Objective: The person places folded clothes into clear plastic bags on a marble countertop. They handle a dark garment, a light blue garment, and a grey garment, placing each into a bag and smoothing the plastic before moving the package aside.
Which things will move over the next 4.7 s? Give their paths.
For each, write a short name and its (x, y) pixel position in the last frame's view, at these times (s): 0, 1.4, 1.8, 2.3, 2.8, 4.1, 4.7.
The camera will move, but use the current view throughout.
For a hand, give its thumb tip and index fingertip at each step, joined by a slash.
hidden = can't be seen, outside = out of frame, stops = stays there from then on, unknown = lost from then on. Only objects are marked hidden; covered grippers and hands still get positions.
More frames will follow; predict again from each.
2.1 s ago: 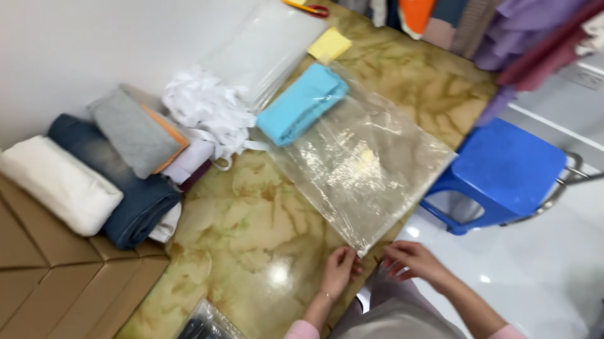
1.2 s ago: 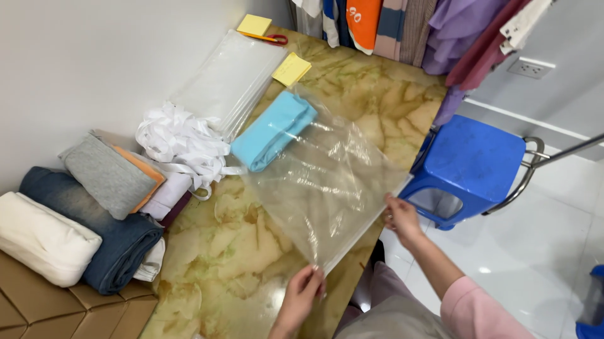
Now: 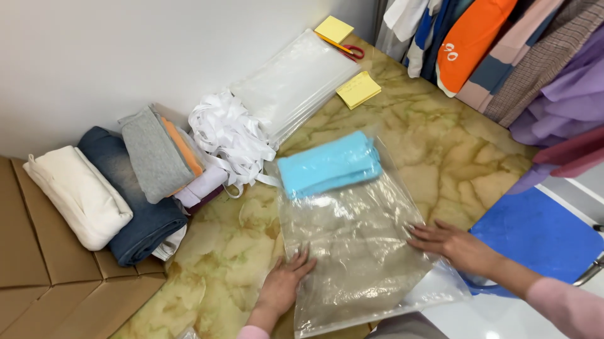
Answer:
clear bag with light blue garment: (354, 231) (359, 258) (357, 257) (358, 261) (357, 256) (329, 233) (328, 265)
left hand: (296, 279)/(317, 259) (355, 252)/(336, 223) (356, 251)/(336, 219) (357, 250)/(337, 219) (358, 245)/(338, 218) (263, 301)/(266, 303) (313, 262)/(289, 241)
right hand: (432, 252)/(408, 242) (376, 247)/(377, 216) (370, 249)/(375, 219) (370, 248)/(375, 220) (370, 243)/(375, 218) (411, 243)/(409, 236) (328, 250)/(328, 219)

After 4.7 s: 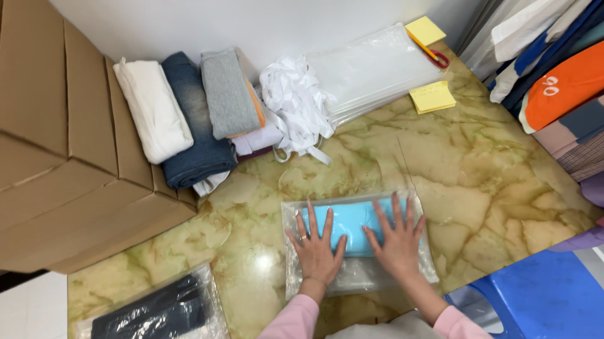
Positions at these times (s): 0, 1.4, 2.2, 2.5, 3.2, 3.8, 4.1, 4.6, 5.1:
clear bag with light blue garment: (357, 243) (340, 244) (189, 309) (178, 321) (143, 325) stops
clear plastic zip bag: hidden (371, 67) (371, 67) (371, 67) (371, 67) (371, 67) (367, 68) (384, 52) (385, 216)
left hand: (346, 235)/(330, 208) (260, 256)/(258, 259) outside outside (247, 248)/(232, 226) (332, 211)/(298, 177) (330, 211)/(298, 177) (328, 198)/(308, 187) (329, 231)/(329, 225)
right hand: (364, 228)/(375, 200) (391, 219)/(390, 218) (212, 279)/(216, 281) (220, 282)/(222, 280) (365, 226)/(359, 226) (383, 101)/(378, 95) (363, 97)/(360, 95) (417, 42)/(414, 42) (402, 273)/(392, 253)

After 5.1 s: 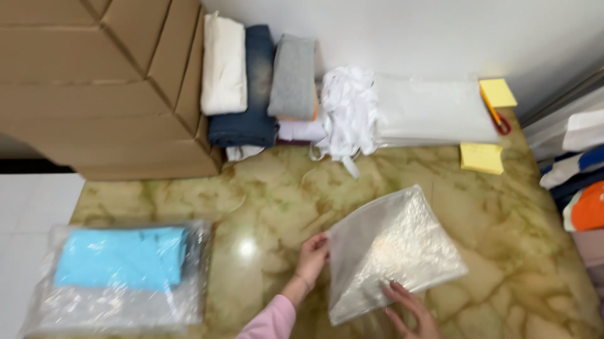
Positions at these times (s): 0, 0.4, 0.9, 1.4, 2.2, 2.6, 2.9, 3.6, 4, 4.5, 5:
clear plastic zip bag: (392, 250) (363, 272) (363, 280) (426, 200) (423, 174) (411, 183) (408, 186) (421, 177) (412, 183) stops
folded grey garment: (293, 77) (293, 77) (293, 77) (293, 77) (293, 77) (293, 77) (293, 77) (293, 77) (293, 77) (297, 84) (316, 124)
left hand: (331, 241)/(333, 236) (317, 290)/(319, 288) (278, 246)/(284, 244) (392, 106)/(391, 108) (481, 260)/(487, 238) (481, 256)/(475, 256) (487, 263)/(480, 255) (361, 253)/(357, 252) (345, 256)/(339, 239) (284, 100)/(289, 124) (301, 146)/(307, 150)
right hand: (387, 311)/(385, 287) (372, 300)/(368, 277) outside (451, 274)/(458, 251) (495, 266)/(492, 250) (489, 261)/(487, 251) (496, 262)/(491, 256) (497, 257)/(494, 254) (493, 254)/(490, 229) (322, 135)/(330, 122) (338, 93)/(293, 105)

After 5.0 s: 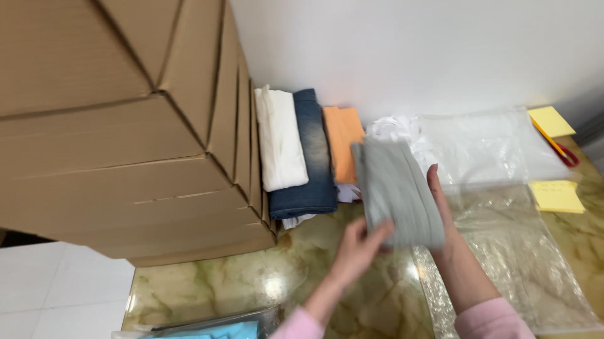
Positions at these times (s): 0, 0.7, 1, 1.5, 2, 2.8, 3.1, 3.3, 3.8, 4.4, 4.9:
clear plastic zip bag: (495, 235) (476, 232) (475, 229) (505, 253) (527, 289) (529, 303) (513, 307) (499, 301) (502, 312) (494, 306) (478, 318)
folded grey garment: (398, 193) outside outside outside (537, 317) (463, 214) (460, 216) (460, 216) (460, 216) (456, 216) (455, 225)
left hand: (391, 224)/(390, 222) outside (491, 326)/(485, 314) (566, 338)/(562, 335) outside outside outside outside outside outside outside
right hand: (434, 165)/(371, 176) outside outside outside (563, 293)/(528, 301) (480, 219)/(482, 220) (508, 274)/(497, 262) outside/(505, 336) outside outside outside

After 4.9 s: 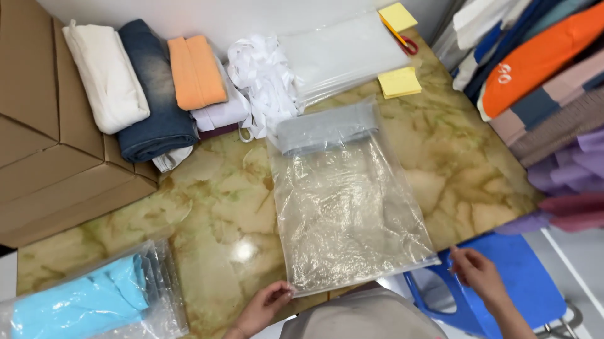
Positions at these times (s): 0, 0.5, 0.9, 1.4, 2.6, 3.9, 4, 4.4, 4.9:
clear plastic zip bag: (344, 198) (351, 197) (371, 219) (364, 221) (370, 215) (352, 147) (344, 155) (352, 217) (350, 217)
folded grey garment: (327, 129) (331, 131) (353, 174) (358, 210) (361, 202) (349, 145) (335, 145) (346, 198) (342, 195)
left hand: (291, 294)/(295, 293) (294, 232)/(307, 207) (310, 267)/(321, 264) (299, 249)/(298, 251) (359, 197)/(335, 182) (264, 184)/(252, 170) (268, 210)/(268, 197) (293, 292)/(305, 281) (347, 211)/(322, 188)
right hand: (452, 247)/(451, 261) (418, 196)/(402, 183) (443, 241)/(440, 250) (429, 212)/(432, 220) (371, 202)/(370, 177) (432, 114)/(436, 111) (430, 140)/(428, 131) (442, 215)/(436, 214) (356, 207)/(352, 178)

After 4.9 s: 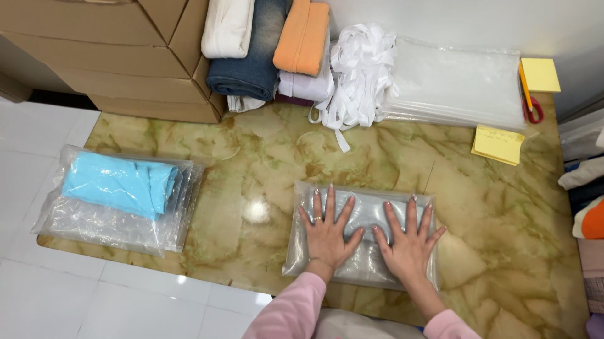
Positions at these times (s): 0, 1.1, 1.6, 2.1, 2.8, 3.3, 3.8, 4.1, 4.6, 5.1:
clear bag with light blue garment: (113, 200) (113, 200) (113, 200) (113, 200) (113, 200) (113, 200) (99, 210) (104, 201) stops
clear plastic zip bag: (363, 235) (372, 238) (238, 199) (122, 121) (130, 131) (124, 128) (124, 138) (124, 138) (142, 143) (140, 138)
folded grey garment: (368, 213) (375, 216) (244, 175) (129, 102) (135, 122) (128, 117) (131, 124) (131, 124) (147, 130) (144, 127)
left hand: (364, 229)/(354, 195) (299, 212)/(296, 212) (145, 174)/(149, 176) (45, 98)/(46, 104) (80, 127)/(95, 140) (40, 126)/(71, 140) (66, 173)/(74, 173) (66, 145)/(71, 140) (123, 155)/(124, 159) (272, 189)/(269, 164)
right hand: (375, 230)/(387, 203) (436, 232)/(439, 229) (318, 190)/(322, 183) (191, 118)/(200, 115) (166, 128)/(197, 145) (200, 149)/(198, 155) (191, 187)/(202, 184) (160, 156)/(168, 143) (171, 161)/(173, 158) (362, 176)/(360, 176)

